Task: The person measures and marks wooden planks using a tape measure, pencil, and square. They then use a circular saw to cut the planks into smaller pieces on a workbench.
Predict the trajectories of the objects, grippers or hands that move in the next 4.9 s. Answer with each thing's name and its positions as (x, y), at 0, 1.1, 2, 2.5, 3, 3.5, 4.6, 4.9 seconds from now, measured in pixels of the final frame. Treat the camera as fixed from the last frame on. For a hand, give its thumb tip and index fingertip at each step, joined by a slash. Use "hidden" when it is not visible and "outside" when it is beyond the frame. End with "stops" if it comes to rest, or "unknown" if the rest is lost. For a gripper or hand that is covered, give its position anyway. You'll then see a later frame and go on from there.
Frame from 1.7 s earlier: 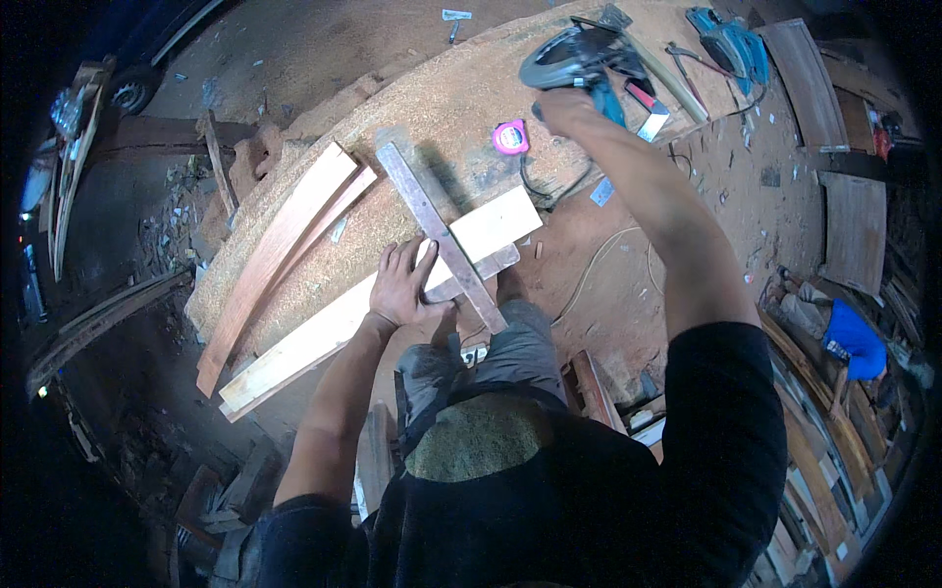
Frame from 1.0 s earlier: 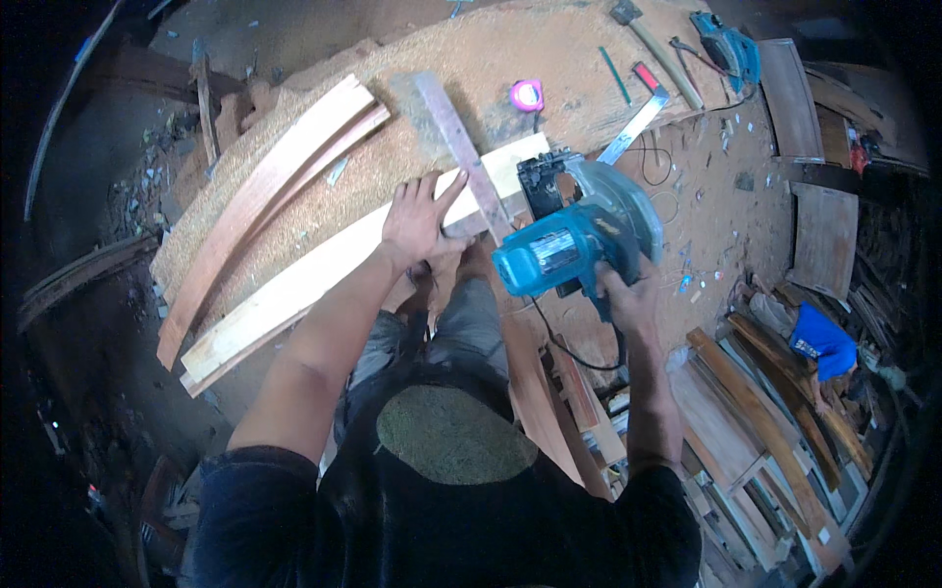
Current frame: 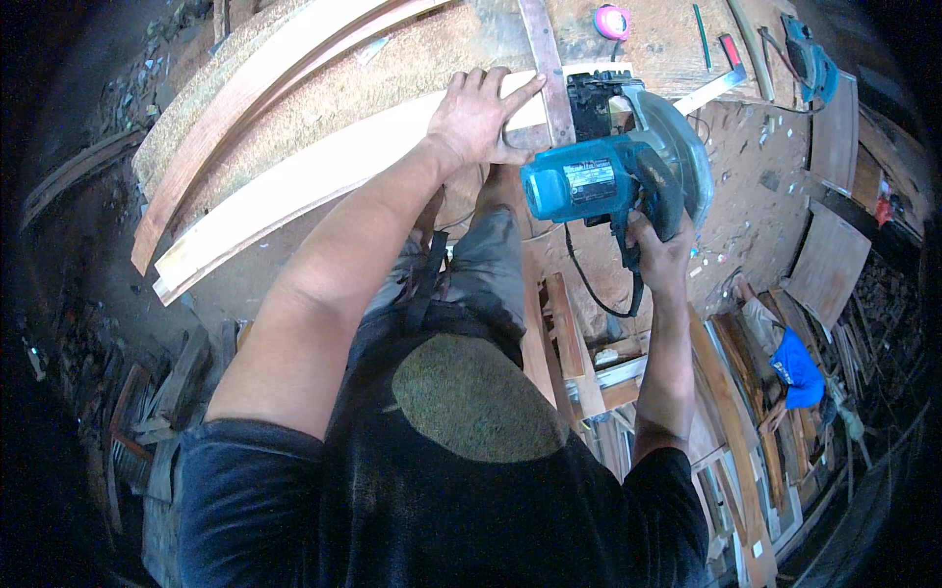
teal circular saw: (621, 165) (617, 158) (612, 122) (610, 95) (612, 56) (749, 11) (696, 17) (696, 17)
wooden cross-shaped square guide: (553, 91) (550, 83) (543, 51) (546, 44) (565, 68) (590, 75) (584, 77) (566, 74)
pale cream wooden plank: (375, 147) (371, 148) (362, 142) (364, 144) (386, 138) (406, 131) (404, 131) (365, 151)
left hand: (526, 157)/(541, 79) (518, 147)/(540, 79) (515, 150)/(539, 83) (514, 157)/(519, 86) (515, 162)/(521, 97) (525, 163)/(523, 86) (520, 164)/(518, 89) (370, 188)/(362, 125)
right hand: (630, 214)/(639, 181) (632, 201)/(635, 195) (625, 170)/(633, 136) (622, 138)/(627, 113) (607, 80)/(610, 68) (699, 9)/(705, 6) (579, 165)/(593, 149) (542, 176)/(559, 158)

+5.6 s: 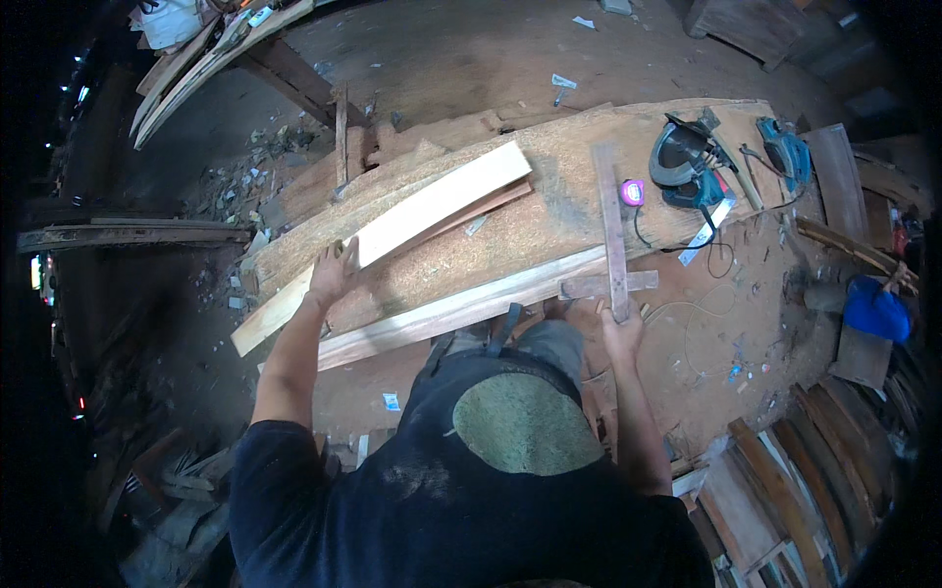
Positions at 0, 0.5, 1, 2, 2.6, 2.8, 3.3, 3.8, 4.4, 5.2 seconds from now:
wooden cross-shaped square guide: (614, 247) (603, 171) (594, 170) (594, 170) (594, 170) (594, 170) (594, 170) (611, 181) (628, 255) (588, 272)
pale cream wooden plank: (380, 238) (373, 247) (355, 264) (330, 255) (328, 257) (359, 226) stops
pale pinkish wooden plank: (464, 307) (464, 307) (464, 307) (464, 307) (464, 307) (464, 307) (459, 323) (450, 308) (468, 282) (477, 273)
left hand: (358, 276)/(353, 234) (336, 278)/(341, 289) (314, 281)/(337, 271) (295, 274)/(317, 272) (298, 276)/(324, 277) (367, 294)/(335, 282) (430, 341)/(425, 300) (438, 335)/(434, 294) (462, 314)/(461, 279) (561, 314)/(575, 257)
right hand: (607, 312)/(617, 299) (604, 199)/(629, 183) (514, 150)/(512, 168) (483, 177)/(495, 183) (479, 182)/(506, 161) (541, 222)/(555, 198) (621, 269)/(623, 268) (603, 223)/(628, 207) (612, 306)/(628, 296) (578, 317)/(592, 303)

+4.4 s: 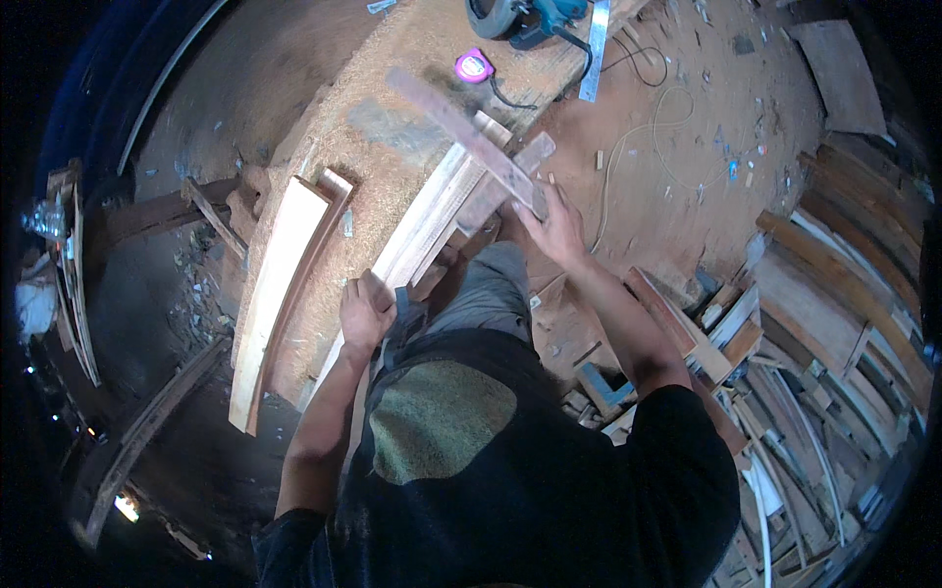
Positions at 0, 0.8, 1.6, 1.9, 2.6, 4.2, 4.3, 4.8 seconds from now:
teal circular saw: (523, 15) hidden (505, 13) (513, 3) (623, 179) (603, 184) stops
wooden cross-shaped square guide: (483, 153) (467, 192) (460, 190) (461, 186) (454, 183) (397, 148) (402, 147) (405, 147)
pale pinkish wooden plank: (408, 247) (417, 235) (393, 277) (399, 274) (404, 240) (395, 356) (399, 354) (405, 352)
left hand: (392, 304)/(366, 276) (477, 245)/(448, 183) (475, 245)/(438, 191) (483, 242)/(437, 186) (472, 236)/(435, 181) (441, 227)/(410, 192) (447, 227)/(415, 187) (448, 224)/(426, 185)
right hand: (520, 207)/(534, 184) (496, 238)/(504, 212) (500, 62)/(496, 54) (522, 28)/(516, 25) (596, 238)/(595, 198) (538, 247)/(539, 226) stops

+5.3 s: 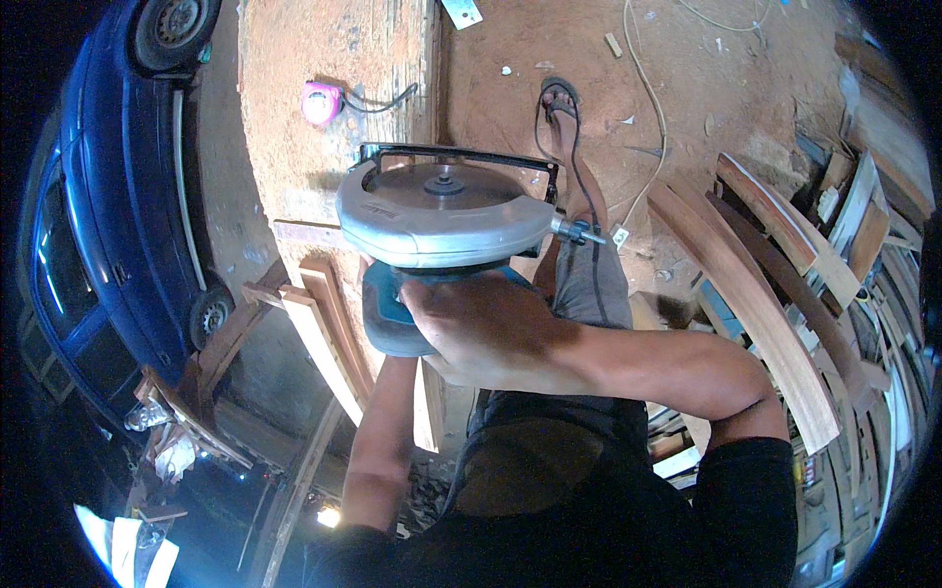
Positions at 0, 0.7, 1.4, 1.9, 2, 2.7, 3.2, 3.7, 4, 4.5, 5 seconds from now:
teal circular saw: (446, 232) (413, 226) (379, 218) (355, 220) (362, 226) (756, 125) (739, 159) (673, 132) (674, 153) (681, 178) (661, 197)
wooden cross-shaped square guide: (312, 234) (312, 231) (316, 232) (301, 230) (307, 227) (298, 76) (315, 35) stops
pale pinkish wooden plank: (427, 409) (422, 413) hidden hidden hidden (395, 292) (415, 312) (255, 506) (328, 423) (407, 303) (404, 292)
left hand: (415, 267)/(371, 248) (425, 263)/(384, 242) (432, 267)/(395, 246) (434, 268)/(399, 246) (437, 273)/(404, 251) (327, 113)/(294, 117) (432, 337)/(399, 339) (239, 510)/(233, 500) (309, 494)/(305, 482) (415, 387)/(416, 377) (419, 380)/(436, 375)
right hand: (426, 329)/(427, 299) (402, 329)/(382, 277) (373, 328)/(370, 275) (347, 311)/(347, 267) (364, 307)/(360, 254) (775, 150)/(771, 125) (758, 173)/(752, 153) (699, 141)/(691, 125) (690, 164)/(685, 145) (703, 188)/(698, 167) (677, 210)/(672, 192)

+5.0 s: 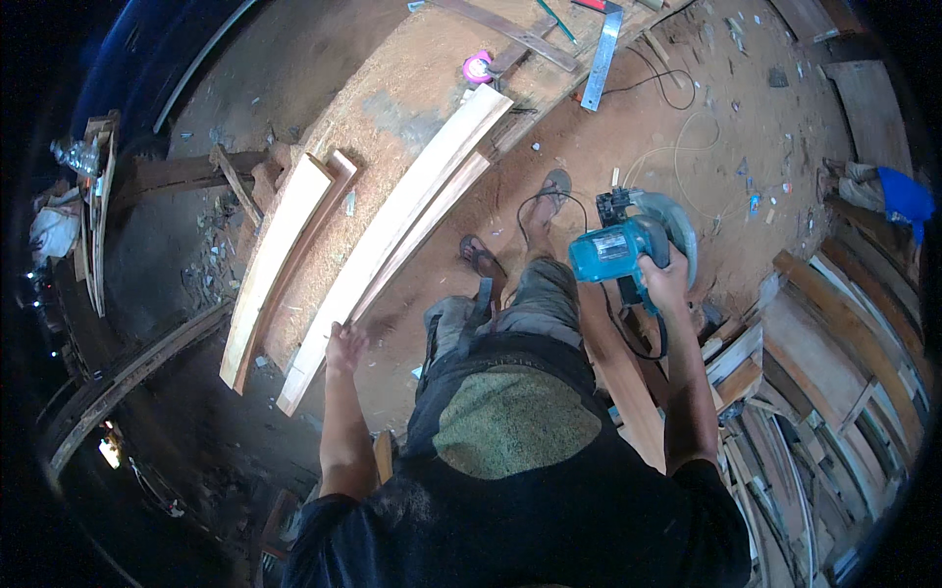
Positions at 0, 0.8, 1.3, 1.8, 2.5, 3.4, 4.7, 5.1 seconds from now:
teal circular saw: (636, 247) (644, 243) (656, 224) (627, 211) (614, 237) (576, 196) (536, 174) (528, 172)
wooden cross-shaped square guide: (518, 34) (518, 34) (511, 34) (445, 205) (451, 189) (436, 146) (427, 116) (436, 111)
pale pinkish wooden plank: (386, 235) (444, 194) (444, 194) (444, 194) (446, 197) (456, 171) (432, 289) (444, 282)
left hand: (338, 321)/(353, 326) (453, 168)/(433, 140) (511, 66)/(486, 53) (437, 245)/(430, 218) (447, 222)/(434, 203) (441, 199)/(424, 162) (454, 201)/(439, 170) (458, 194)/(444, 167)
right hand: (642, 256)/(642, 248) (646, 258)/(650, 245) (659, 247)/(662, 236) (622, 229)/(629, 216) (601, 256)/(610, 240) (541, 251)/(549, 210) (497, 223)/(519, 192) (490, 224)/(508, 194)

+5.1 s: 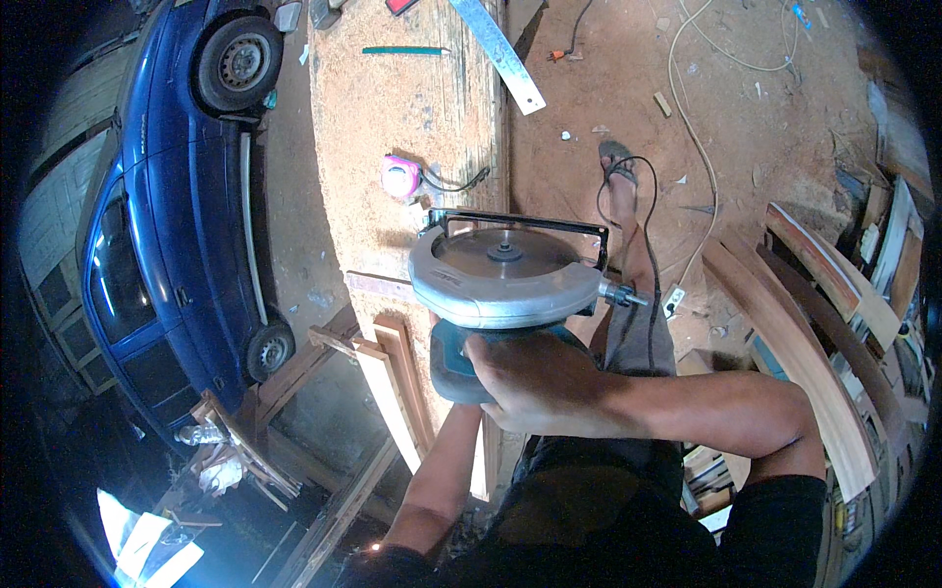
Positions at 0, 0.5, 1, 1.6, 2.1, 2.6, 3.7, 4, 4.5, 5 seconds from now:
teal circular saw: (503, 294) (517, 299) (518, 297) (511, 296) (494, 291) (462, 285) (380, 298) (245, 329) (362, 72) (359, 82)
wooden cross-shaped square guide: (383, 287) (391, 287) (387, 287) (383, 285) (376, 285) (372, 282) (396, 282) (422, 280) (477, 282) (458, 283)
pale pinkish wooden plank: (480, 463) (480, 462) (481, 465) (482, 467) (480, 466) (473, 464) (447, 394) (446, 402) (451, 383) (460, 404)
left hand: (475, 329)/(450, 302) (500, 333)/(468, 304) (490, 334)/(453, 309) (488, 335)/(451, 310) (490, 335)/(453, 309) (496, 334)/(458, 307) (515, 318)/(476, 290) (517, 324)/(472, 298) (520, 321)/(462, 294) (503, 353)/(462, 329)
right hand: (490, 393)/(487, 353) (508, 396)/(510, 359) (505, 395)/(508, 359) (494, 392)/(497, 360) (477, 386)/(482, 357) (455, 372)/(456, 348) (431, 367)/(424, 317) (394, 297)/(387, 252) (444, 100)/(443, 95) (532, 330)/(495, 273)

